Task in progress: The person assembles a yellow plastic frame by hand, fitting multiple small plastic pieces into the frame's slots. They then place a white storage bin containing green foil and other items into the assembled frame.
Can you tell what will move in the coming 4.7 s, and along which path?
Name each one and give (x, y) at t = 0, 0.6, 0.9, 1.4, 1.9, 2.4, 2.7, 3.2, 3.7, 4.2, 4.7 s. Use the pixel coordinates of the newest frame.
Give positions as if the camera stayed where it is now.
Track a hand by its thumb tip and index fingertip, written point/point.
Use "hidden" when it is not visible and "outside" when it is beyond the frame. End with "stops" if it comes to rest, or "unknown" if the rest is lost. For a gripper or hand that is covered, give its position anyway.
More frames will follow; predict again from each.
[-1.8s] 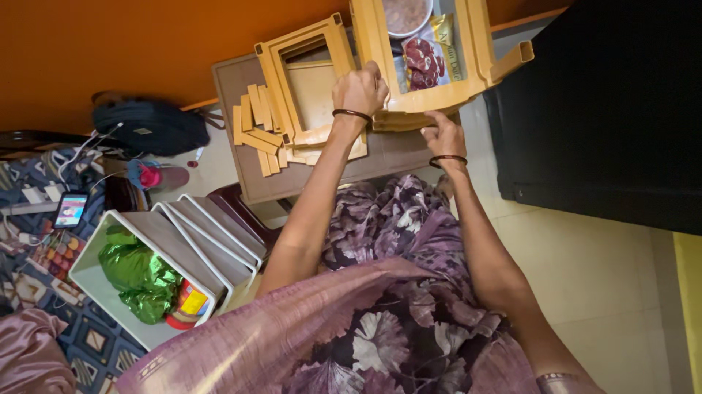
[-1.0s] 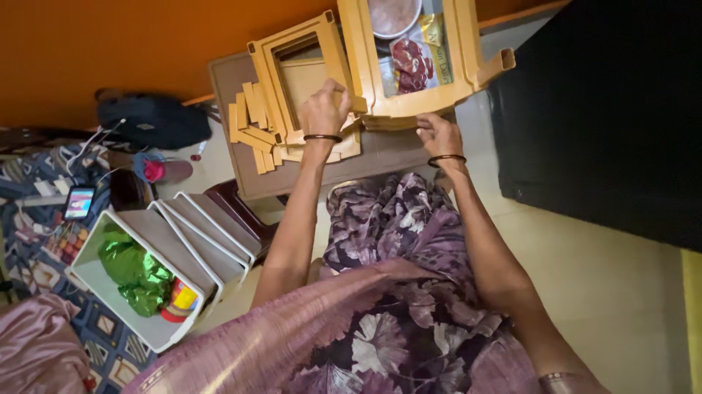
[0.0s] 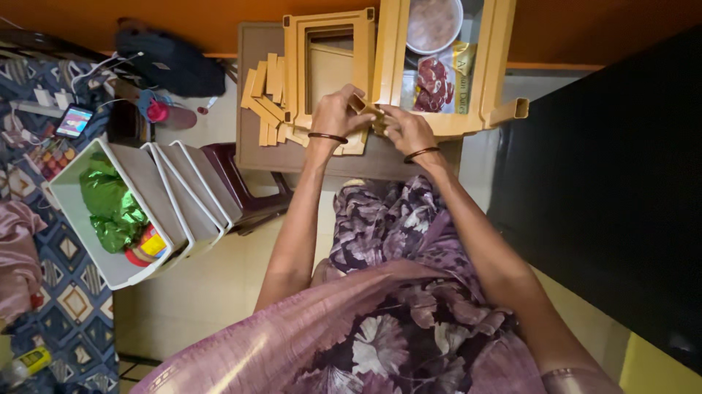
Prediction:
yellow plastic post: (363, 108) (361, 86) (364, 84) (366, 86) (368, 85) (390, 81) (492, 81) (541, 104) (555, 98) (550, 105) (556, 89)
yellow plastic post: (508, 112) (508, 112) (508, 112) (508, 112) (508, 112) (504, 97) (528, 120) (575, 115) (574, 115) (579, 116) (566, 116)
left hand: (373, 113)/(361, 94) (373, 86)/(356, 75) (374, 79)/(359, 70) (373, 79)/(361, 71) (375, 78)/(365, 76) (403, 79)/(391, 72) (512, 79)/(496, 63) (532, 117)/(547, 83) (553, 113)/(552, 95) (548, 117)/(553, 94) (570, 99)/(557, 75)
right hand: (390, 130)/(384, 105) (414, 132)/(416, 111) (421, 132)/(424, 112) (424, 131)/(426, 111) (426, 133)/(428, 114) (474, 101)/(479, 73) (485, 118)/(502, 71) (524, 123)/(538, 109) (515, 123)/(531, 101) (514, 125)/(533, 100) (508, 125)/(527, 103)

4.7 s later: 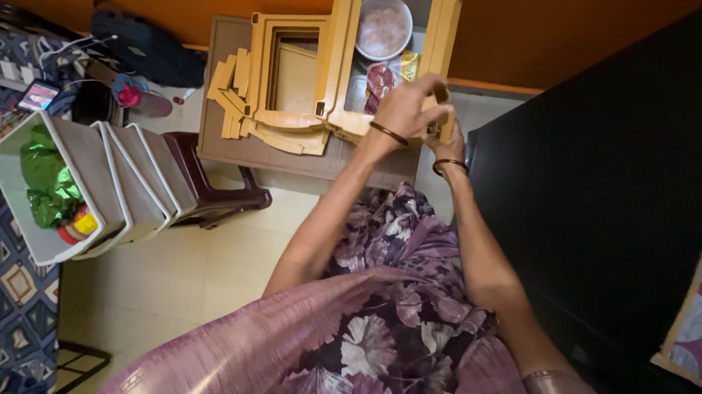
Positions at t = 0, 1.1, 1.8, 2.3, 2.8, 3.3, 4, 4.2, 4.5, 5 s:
yellow plastic post: (438, 101) (310, 99) (316, 99) (318, 99) hidden hidden hidden hidden hidden hidden
yellow plastic post: (448, 127) (452, 127) (452, 127) (451, 126) (451, 127) (462, 126) (453, 124) (455, 119) (450, 110) (440, 111)
left hand: (448, 111)/(440, 89) (311, 81)/(296, 80) (318, 81)/(305, 84) (318, 79)/(306, 82) (321, 86)/(311, 86) (324, 90)/(312, 83) (338, 57)/(325, 68) stops
right hand: (425, 138)/(442, 119) (434, 132)/(443, 125) (433, 133)/(441, 126) (433, 134)/(441, 125) (433, 134)/(441, 126) (443, 126)/(450, 120) (461, 111)/(453, 108) (451, 116)/(456, 101) (444, 117)/(454, 95) (432, 124)/(437, 101)

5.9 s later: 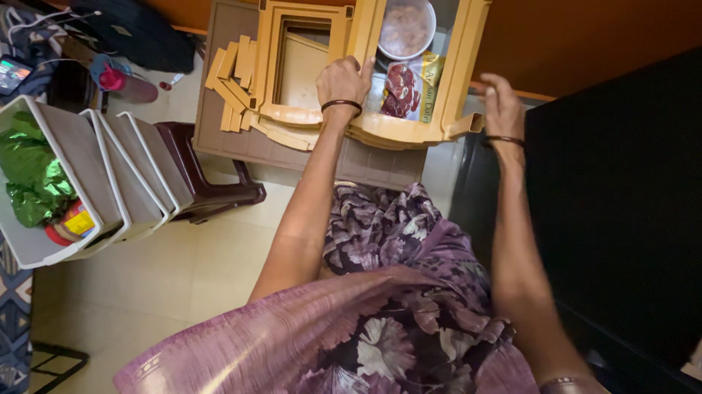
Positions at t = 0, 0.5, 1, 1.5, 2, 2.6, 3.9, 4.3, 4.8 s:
yellow plastic post: (465, 125) (453, 121) (453, 120) (451, 118) (443, 114) (448, 116) (456, 114) (467, 113) (467, 113)
left hand: (372, 57)/(354, 72) (371, 56)/(354, 72) (372, 52)/(355, 67) (369, 53)/(354, 67) (367, 59)/(354, 67) (371, 64)/(363, 67) (375, 62)/(368, 59) (389, 60)/(374, 52) outside
right hand: (489, 89)/(485, 76) (454, 82)/(450, 79) (453, 84)/(450, 81) (454, 84)/(449, 81) (449, 85)/(447, 77) (457, 80)/(454, 74) (461, 77)/(459, 69) (459, 74)/(463, 63) outside

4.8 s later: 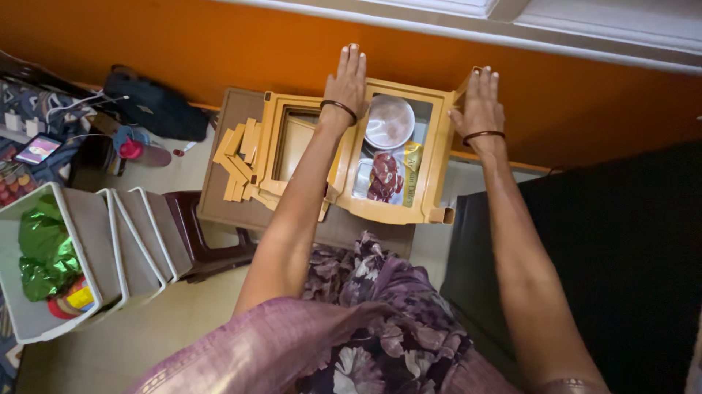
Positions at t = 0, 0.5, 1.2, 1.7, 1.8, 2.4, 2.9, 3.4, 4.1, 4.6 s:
yellow plastic post: (441, 216) (441, 216) (441, 216) (435, 216) (432, 215) hidden hidden hidden (441, 234) (441, 234)
left hand: (370, 101)/(360, 53) (364, 96)/(357, 52) (366, 127)/(351, 76) (359, 175)/(348, 165) (358, 177)/(347, 170) (352, 178)/(347, 171) (350, 176)/(347, 168) (360, 171)/(355, 167) (308, 219)/(297, 197) (287, 256)/(276, 236)
right hand: (452, 113)/(478, 72) (456, 117)/(474, 70) (453, 133)/(477, 81) (422, 199)/(433, 178) (420, 198)/(429, 180) (417, 200)/(421, 187) (418, 197)/(422, 182) (424, 194)/(429, 183) (361, 258)/(364, 245) (338, 284)/(342, 271)

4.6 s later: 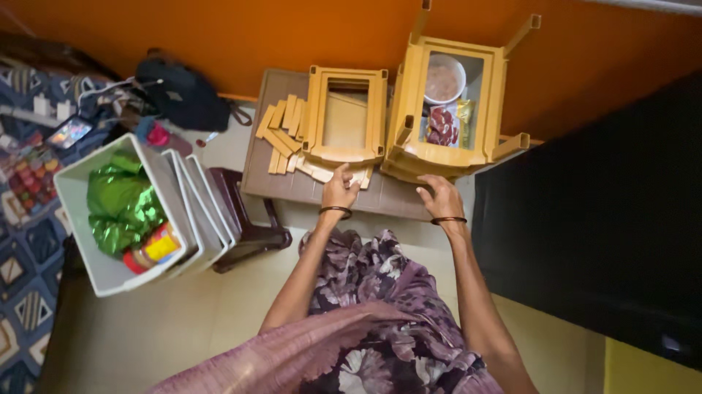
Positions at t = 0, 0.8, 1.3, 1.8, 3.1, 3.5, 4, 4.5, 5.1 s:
white bin with green foil and jar: (123, 214) (123, 214) (123, 214) (123, 214) (141, 217) (201, 194) (297, 192) (374, 231) (431, 229)
left hand: (358, 183)/(345, 165) (301, 247)/(286, 235) (213, 277)/(204, 267) (107, 308)/(90, 302) (92, 281)/(74, 273) (147, 252)/(132, 240) (247, 231)/(237, 216) (324, 258)/(320, 242) (384, 247)/(382, 230)
right hand: (419, 190)/(422, 178) (357, 236)/(351, 224) (263, 265)/(257, 254) (195, 277)/(188, 267) (199, 262)/(197, 244) (253, 258)/(255, 239) (341, 261)/(346, 243) (408, 304)/(416, 286) (460, 301)/(467, 287)

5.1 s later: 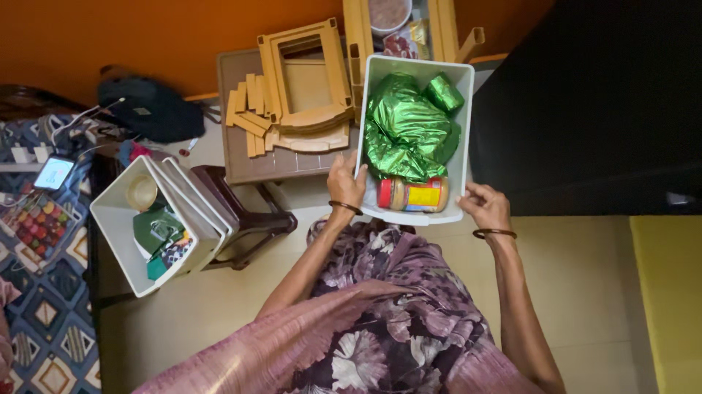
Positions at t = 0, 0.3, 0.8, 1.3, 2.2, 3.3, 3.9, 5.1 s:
white bin with green foil and jar: (414, 139) (423, 104) (433, 59) (434, 26) (441, 19) outside outside outside
left hand: (364, 166)/(357, 149) (375, 136)/(367, 119) (392, 105)/(383, 83) (398, 78)/(384, 56) (419, 119)/(386, 52) (390, 74)/(389, 56) (387, 75)/(387, 59) (362, 111)/(372, 74)
right hand: (458, 201)/(463, 186) (472, 161)/(476, 145) (484, 110)/(488, 95) (488, 75)/(494, 59) (490, 101)/(496, 82) (482, 53)/(482, 48) (479, 53)/(478, 49) (455, 105)/(464, 68)

